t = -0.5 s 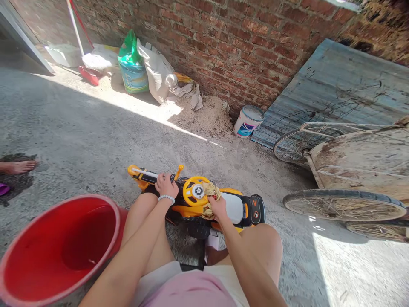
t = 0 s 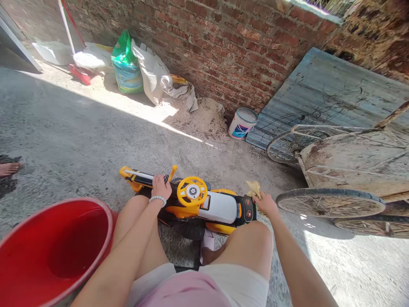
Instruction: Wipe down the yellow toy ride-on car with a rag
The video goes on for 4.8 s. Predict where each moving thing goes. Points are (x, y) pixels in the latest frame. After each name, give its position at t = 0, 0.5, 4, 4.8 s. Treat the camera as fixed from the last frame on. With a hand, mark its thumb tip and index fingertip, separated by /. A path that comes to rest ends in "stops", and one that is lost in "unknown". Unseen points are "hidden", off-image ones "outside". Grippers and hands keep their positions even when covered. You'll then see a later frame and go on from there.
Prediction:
yellow toy ride-on car: (194, 202) (193, 202) (172, 199) (174, 196)
yellowish rag: (254, 188) (252, 202) (225, 224) (227, 215)
left hand: (167, 182)/(166, 176) (163, 186)/(164, 176) (159, 189)/(160, 190) (160, 188)/(159, 190)
right hand: (253, 199)/(256, 193) (251, 206)/(252, 207) (220, 230)/(227, 226) (224, 223)/(228, 217)

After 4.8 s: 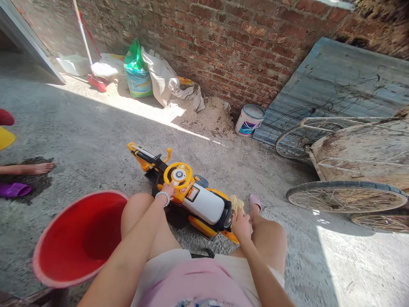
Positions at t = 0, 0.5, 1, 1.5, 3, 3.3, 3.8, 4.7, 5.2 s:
yellowish rag: (237, 206) (239, 199) (231, 222) (212, 199) (196, 191) (194, 204) (214, 214) (216, 194) (221, 208)
left hand: (174, 182)/(172, 184) (170, 182)/(170, 183) (174, 180)/(166, 180) (175, 185)/(170, 174) stops
right hand: (235, 214)/(238, 209) (233, 200)/(233, 199) (212, 227)/(211, 226) (212, 204)/(211, 197) (191, 199)/(189, 196) (192, 214)/(188, 211) (209, 224)/(207, 226) (214, 196)/(216, 196) (214, 215)/(221, 207)

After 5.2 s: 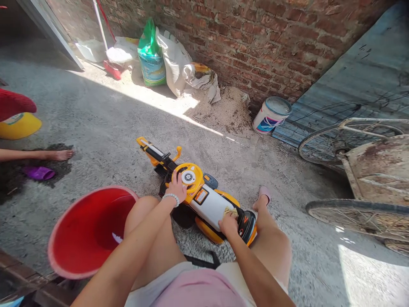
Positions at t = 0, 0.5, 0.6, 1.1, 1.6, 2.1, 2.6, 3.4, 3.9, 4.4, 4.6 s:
yellowish rag: (230, 214) (208, 220) (203, 215) (210, 210) (204, 190) (230, 205) (215, 212) (210, 208) (212, 195) stops
right hand: (222, 221)/(230, 212) (208, 227)/(204, 220) (202, 223)/(197, 217) (214, 216)/(214, 207) (205, 196)/(202, 188) (227, 210)/(229, 203) (217, 225)/(212, 214) (214, 218)/(210, 208) (213, 202)/(211, 196) (209, 204)/(208, 201) (208, 200)/(209, 196)

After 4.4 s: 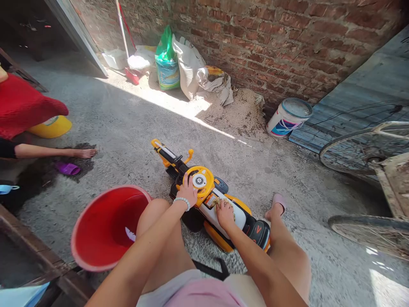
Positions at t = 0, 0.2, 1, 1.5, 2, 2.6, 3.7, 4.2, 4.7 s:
yellowish rag: (222, 204) (223, 203) (216, 211) (216, 203) (243, 214) (211, 211) (253, 230) (253, 208) hidden
right hand: (219, 209)/(217, 206) (219, 205)/(219, 201) (208, 221)/(211, 214) (214, 214)/(214, 206) (235, 220)/(242, 213) (210, 223)/(209, 216) (232, 232)/(236, 230) (243, 219)/(246, 217) unknown

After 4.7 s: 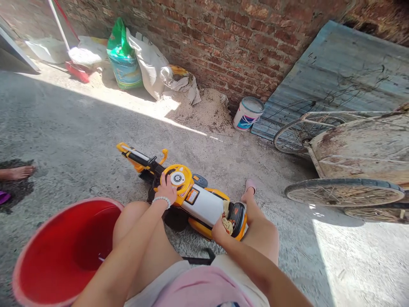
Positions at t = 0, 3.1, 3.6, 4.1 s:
yellowish rag: hidden hidden (213, 231) (212, 199)

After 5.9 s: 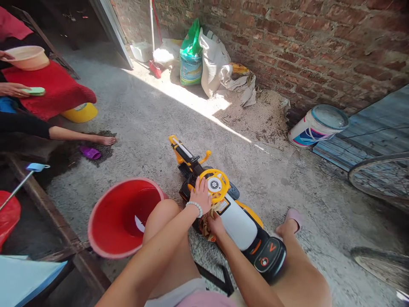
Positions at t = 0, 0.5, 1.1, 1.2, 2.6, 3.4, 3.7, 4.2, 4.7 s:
yellowish rag: (210, 219) hidden hidden hidden (230, 238) (247, 219) (250, 218) (234, 235) (246, 225)
right hand: (210, 216)/(207, 210) (212, 208)/(210, 197) (218, 202)/(217, 196) (217, 202)/(216, 198) (237, 242)/(233, 240) (243, 212)/(246, 214) (248, 219)/(253, 220) (231, 244)/(232, 234) (250, 221)/(248, 220)

